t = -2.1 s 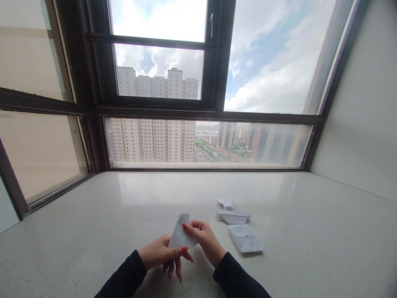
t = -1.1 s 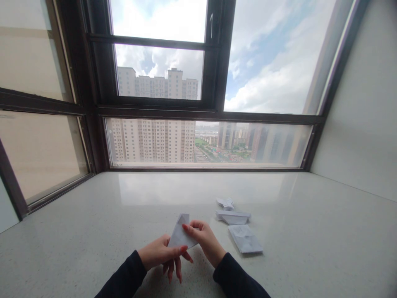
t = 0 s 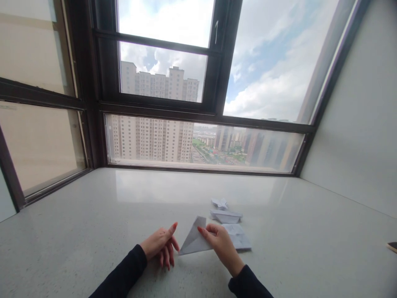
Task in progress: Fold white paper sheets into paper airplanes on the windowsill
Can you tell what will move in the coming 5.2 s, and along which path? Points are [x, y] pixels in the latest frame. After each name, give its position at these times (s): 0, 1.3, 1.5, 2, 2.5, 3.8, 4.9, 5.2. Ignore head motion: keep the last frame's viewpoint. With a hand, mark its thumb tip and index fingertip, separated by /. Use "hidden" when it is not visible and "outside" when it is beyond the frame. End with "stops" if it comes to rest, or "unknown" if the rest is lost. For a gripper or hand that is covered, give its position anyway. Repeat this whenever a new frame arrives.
white paper airplane: [196, 238] [257, 267] stops
left hand: [177, 224]/[179, 254] [180, 230]/[179, 254] [180, 230]/[179, 255] [180, 232]/[182, 241] [182, 234]/[182, 244] [184, 239]/[180, 249] [183, 235]/[180, 248] [184, 235]/[181, 249]
right hand: [198, 229]/[206, 241] [256, 246]/[264, 249] [226, 240]/[231, 242] [174, 246]/[169, 224] [174, 249]/[167, 227] [177, 246]/[166, 234] stops

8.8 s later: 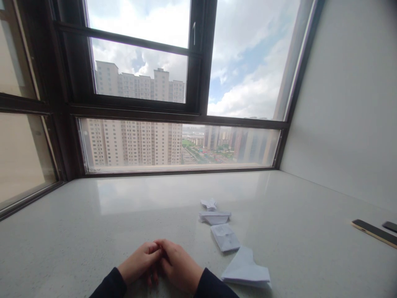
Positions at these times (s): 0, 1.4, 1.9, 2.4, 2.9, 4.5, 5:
white paper boat: hidden hidden hidden hidden hidden [200, 222] [181, 239]
right hand: [164, 263]/[151, 250] [165, 263]/[151, 249] [164, 263]/[152, 250] [164, 263]/[151, 251] [168, 255]/[157, 232] [207, 217]/[204, 214] [223, 239]/[224, 222]

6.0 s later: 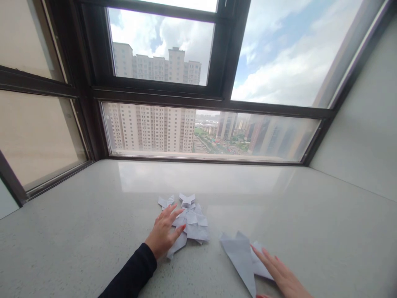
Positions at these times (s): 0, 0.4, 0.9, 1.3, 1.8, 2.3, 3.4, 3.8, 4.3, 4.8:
white paper airplane: [217, 243] [188, 230] [182, 238] [182, 244] [186, 240] [184, 245] [186, 251] [177, 249] [177, 253] [177, 259]
white paper airplane: [229, 250] [199, 236] [201, 246] [203, 252] [204, 251] [204, 252] [203, 260] [198, 259] [199, 259] [201, 261]
small white paper butterfly: [187, 199] [187, 199] [182, 203] [186, 203] [186, 203] [186, 203] [187, 203] [189, 204] [191, 207] [194, 217]
left hand: [183, 228]/[185, 213] [181, 229]/[182, 212] [168, 216]/[167, 204] [172, 219]/[173, 207] [180, 232]/[182, 209] [177, 224]/[175, 208] [183, 230]/[180, 211] [165, 227]/[175, 204] [175, 221]/[176, 205] [175, 222]/[174, 208]

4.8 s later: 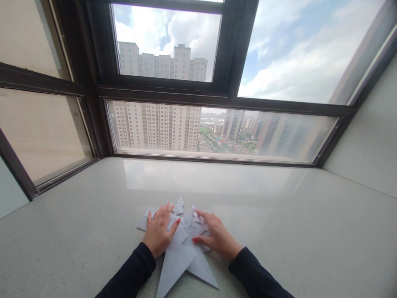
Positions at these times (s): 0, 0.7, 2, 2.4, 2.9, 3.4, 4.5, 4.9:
white paper airplane: [176, 262] [194, 264] [191, 257] [189, 268] [167, 240] [160, 240] [127, 229] [116, 225]
white paper airplane: [202, 265] [201, 235] [199, 221] [205, 225] [180, 213] [174, 211] hidden hidden
folded white paper square: hidden [145, 220] [143, 219] [139, 222] [139, 222] [109, 224] [92, 224] [86, 223]
small white paper butterfly: [196, 218] [204, 210] hidden hidden hidden hidden hidden hidden
left hand: [176, 222]/[175, 208] [177, 220]/[178, 206] [177, 216]/[176, 200] [211, 243]/[210, 222] [174, 215]/[173, 199] [162, 209]/[156, 195] unknown
right hand: [195, 242]/[195, 213] [197, 228]/[200, 206] [205, 214]/[205, 202] [215, 208]/[209, 201] [211, 212]/[208, 207] [199, 220]/[195, 209] [205, 222]/[197, 211] [206, 224]/[198, 212]

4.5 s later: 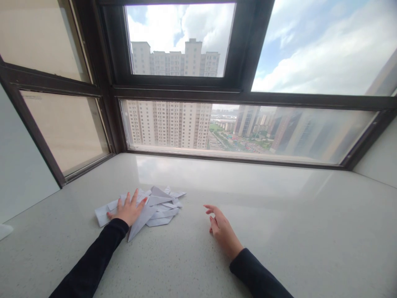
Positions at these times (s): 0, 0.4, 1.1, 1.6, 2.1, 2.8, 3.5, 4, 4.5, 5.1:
white paper airplane: [139, 219] [129, 214] [119, 217] stops
right hand: [212, 219]/[205, 208] [212, 220]/[205, 208] [209, 221]/[202, 211] [202, 227]/[198, 212] stops

